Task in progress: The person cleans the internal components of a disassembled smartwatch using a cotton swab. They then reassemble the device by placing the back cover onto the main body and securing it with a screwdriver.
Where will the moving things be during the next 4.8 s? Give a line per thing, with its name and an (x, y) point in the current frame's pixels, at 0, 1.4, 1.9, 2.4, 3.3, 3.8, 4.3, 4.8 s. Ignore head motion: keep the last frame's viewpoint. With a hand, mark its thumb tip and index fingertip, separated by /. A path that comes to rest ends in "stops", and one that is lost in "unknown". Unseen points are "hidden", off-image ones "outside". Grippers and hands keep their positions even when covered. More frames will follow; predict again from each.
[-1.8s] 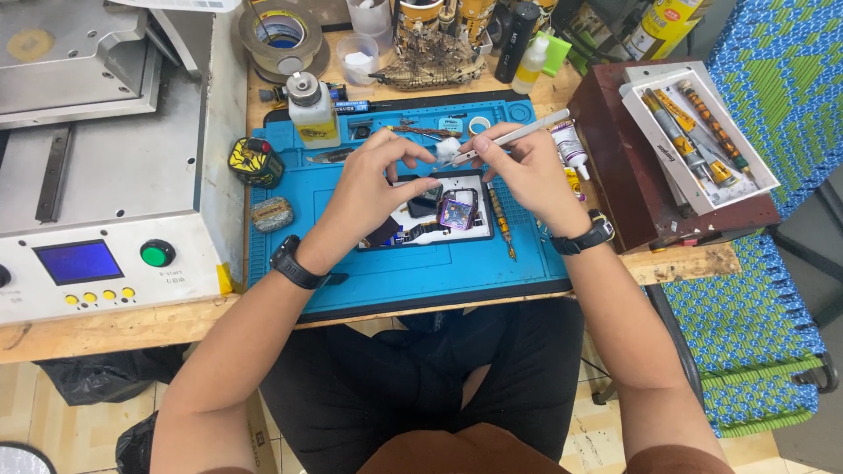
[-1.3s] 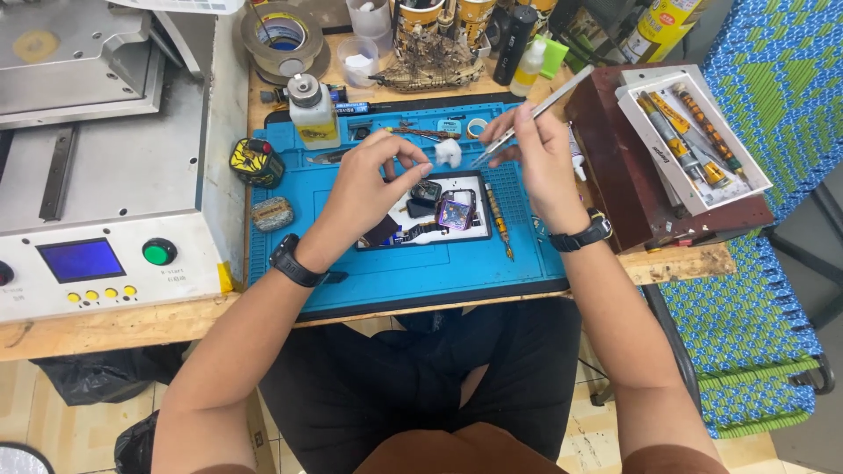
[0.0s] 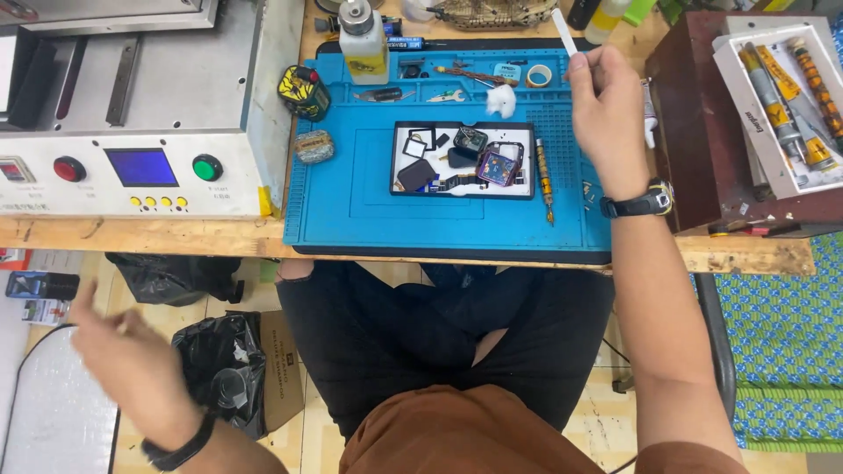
metal tweezers: (566, 37) (556, 39) (493, 30) (501, 46) (800, 57) (798, 76) (797, 95) (797, 95)
dark square watch cover: (416, 175) (460, 104) (469, 82) (465, 88) (464, 92) (465, 81) (448, 70) (434, 50)
copper-edged watch body with circuit board: (498, 166) (498, 166) (498, 166) (498, 166) (498, 166) (498, 166) (491, 163) (486, 69)
left hand: (127, 317)/(87, 284) (450, 108)/(447, 80) (461, 79)/(461, 55) (461, 70)/(465, 62) (463, 90)/(469, 82) (460, 87)/(463, 71) (441, 73)/(444, 44) (426, 56)/(425, 20)
right hand: (576, 55)/(573, 77) (558, 59)/(548, 79) (475, 60)/(474, 49) (478, 66)/(478, 63) (816, 71)/(817, 52) (678, 67)/(662, 70) (487, 171)/(487, 138) (491, 51)/(480, 32)

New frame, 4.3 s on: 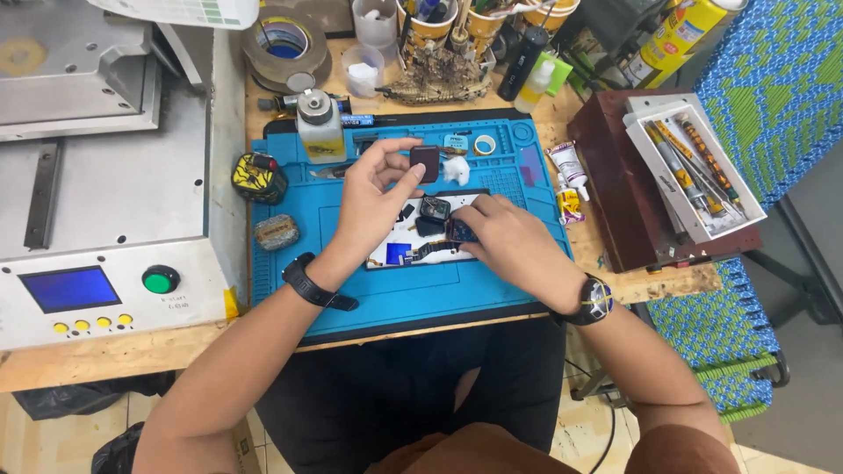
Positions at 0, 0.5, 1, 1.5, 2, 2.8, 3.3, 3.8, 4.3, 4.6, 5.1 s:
dark square watch cover: (424, 163) (412, 149) (430, 157) (431, 159) (433, 163) (376, 173) (389, 186) hidden hidden hidden hidden
copper-edged watch body with circuit board: (460, 230) (451, 153) (451, 152) (442, 159) (443, 164) (440, 159) (436, 164) (408, 138) stops
left hand: (419, 168)/(417, 141) (405, 156)/(401, 124) (424, 163)/(423, 128) (428, 167)/(423, 128) (442, 180)/(429, 133) (407, 148)/(399, 176) (428, 173)/(429, 172) (395, 150)/(402, 150) stops
right hand: (467, 246)/(462, 216) (466, 150)/(451, 132) (472, 146)/(454, 126) (462, 160)/(443, 132) (459, 172)/(441, 143) (458, 163)/(441, 132) (452, 169)/(435, 138) (432, 180)/(430, 185) (399, 232)/(396, 216) (436, 176)/(430, 175) (411, 221)/(405, 211)

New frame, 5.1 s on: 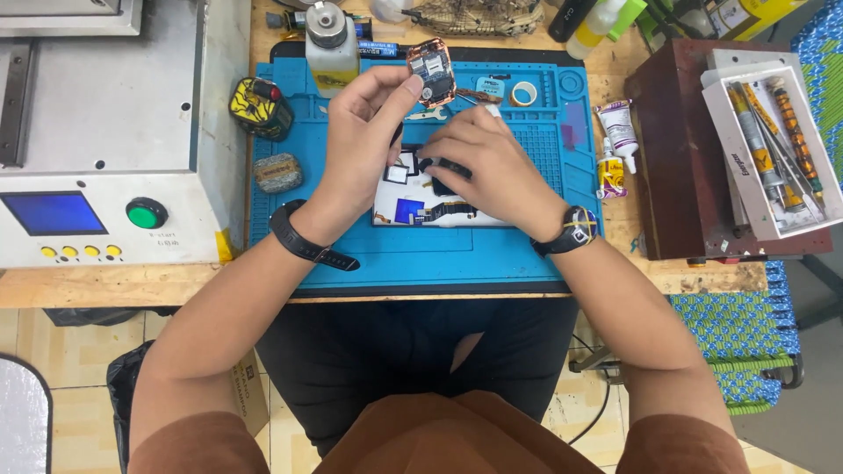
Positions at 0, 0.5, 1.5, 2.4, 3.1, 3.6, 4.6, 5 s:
copper-edged watch body with circuit board: (432, 74) (436, 77) (454, 94) (457, 96) stops
tiny black watch component: (425, 163) (442, 147) (485, 106) (476, 105) (468, 107) (467, 110) (497, 103) (476, 123)
left hand: (414, 85)/(422, 84) (420, 88)/(425, 88) (442, 104)/(440, 100) (443, 109)/(443, 102) (444, 106)/(444, 100) (443, 106)/(446, 99) (448, 107)/(447, 74) (452, 113)/(451, 91)
right hand: (427, 173)/(421, 161) (423, 173)/(417, 160) (500, 96)/(502, 71) (483, 110)/(481, 83) (485, 109)/(476, 91) (489, 106)/(477, 98) (507, 99)/(514, 88) (486, 111)/(491, 102)

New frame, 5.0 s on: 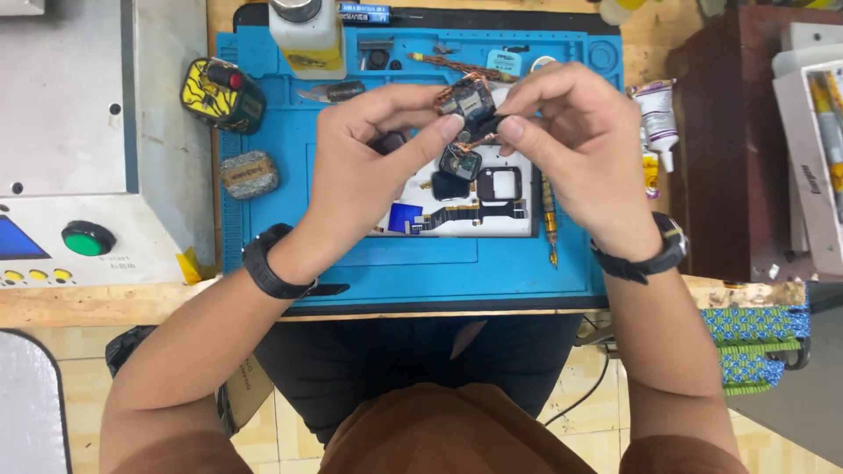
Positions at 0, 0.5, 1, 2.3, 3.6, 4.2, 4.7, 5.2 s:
dark square watch cover: (389, 142) (401, 155) (404, 155) (410, 163) (408, 152) (415, 144) (415, 150) hidden
copper-edged watch body with circuit board: (469, 108) (479, 122) (483, 121) (474, 162) (468, 130) (461, 131) (469, 126) (437, 100)
left hand: (455, 125)/(456, 94) (477, 162)/(474, 103) (478, 158)/(483, 108) (483, 180)/(480, 147) (470, 147)/(472, 131) (474, 143)/(473, 125) (476, 146)/(476, 123) (447, 109)/(446, 110)
right hand: (501, 123)/(507, 110) (516, 130)/(520, 114) (512, 136)/(525, 112) (502, 179)/(539, 145) (510, 139)/(532, 86) (502, 144)/(515, 91) (501, 128)/(503, 95) (515, 189)/(520, 160)

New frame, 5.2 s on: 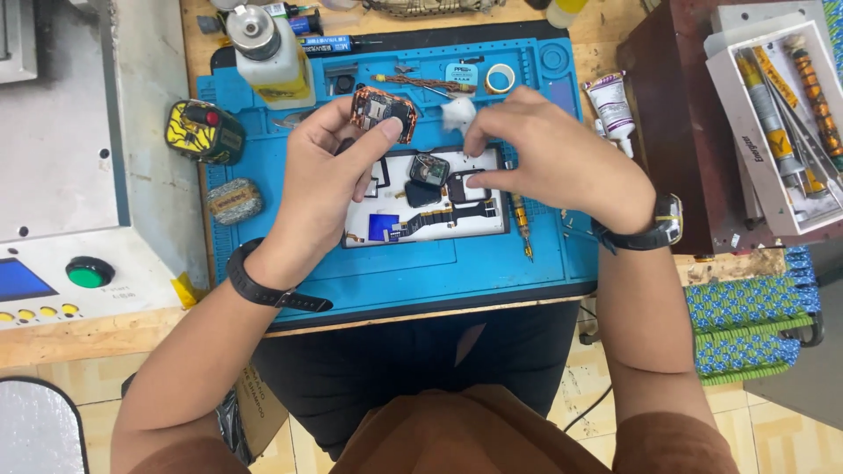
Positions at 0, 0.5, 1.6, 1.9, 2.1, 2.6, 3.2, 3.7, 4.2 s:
copper-edged watch body with circuit board: (383, 115) (383, 118) (416, 147) (412, 151) (409, 153) (409, 155) (423, 126) (423, 125) (420, 132)
black open watch frame: (468, 187) (469, 190) (467, 116) (448, 132) (447, 133) (425, 153) (434, 123) (439, 118) (425, 128)
left hand: (393, 122)/(394, 122) (397, 129)/(392, 110) (415, 156)/(416, 129) (414, 155)/(414, 121) (414, 155)/(416, 123) (404, 145)/(424, 118) (394, 135)/(404, 104) (395, 134)/(404, 110) (395, 134)/(406, 113)
right hand: (475, 187)/(476, 160) (470, 217)/(457, 173) (484, 111)/(462, 74) (460, 176)/(441, 86) (455, 176)/(444, 85) (439, 187)/(423, 108) (445, 157)/(438, 76) (449, 150)/(448, 65) (434, 161)/(421, 87)

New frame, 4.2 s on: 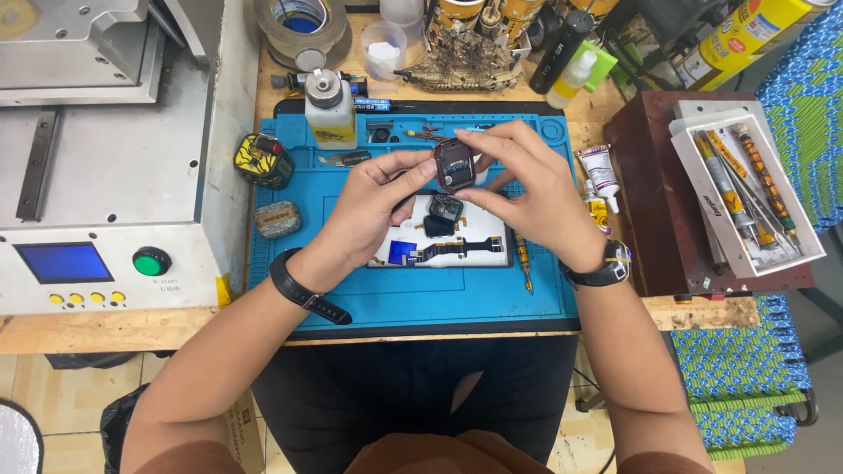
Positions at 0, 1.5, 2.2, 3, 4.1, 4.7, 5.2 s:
dark square watch cover: hidden (411, 189) (418, 210) hidden hidden hidden hidden
copper-edged watch body with circuit board: (452, 166) (458, 164) (459, 174) (456, 196) (458, 194) (457, 193) (456, 179)
black open watch frame: (456, 163) (460, 164) (464, 172) (464, 196) (466, 193) (463, 192) (461, 177)
left hand: (432, 166)/(440, 153) (411, 143)/(444, 157) (432, 154)/(456, 165) (448, 211)/(461, 158) (445, 204)/(461, 154) (450, 206)/(461, 153) (451, 190)/(458, 145)
right hand: (461, 189)/(459, 130) (466, 188)/(468, 130) (465, 201)/(471, 136) (463, 225)/(473, 154) (460, 222)/(475, 153) (460, 219)/(471, 151) (461, 199)/(467, 138)

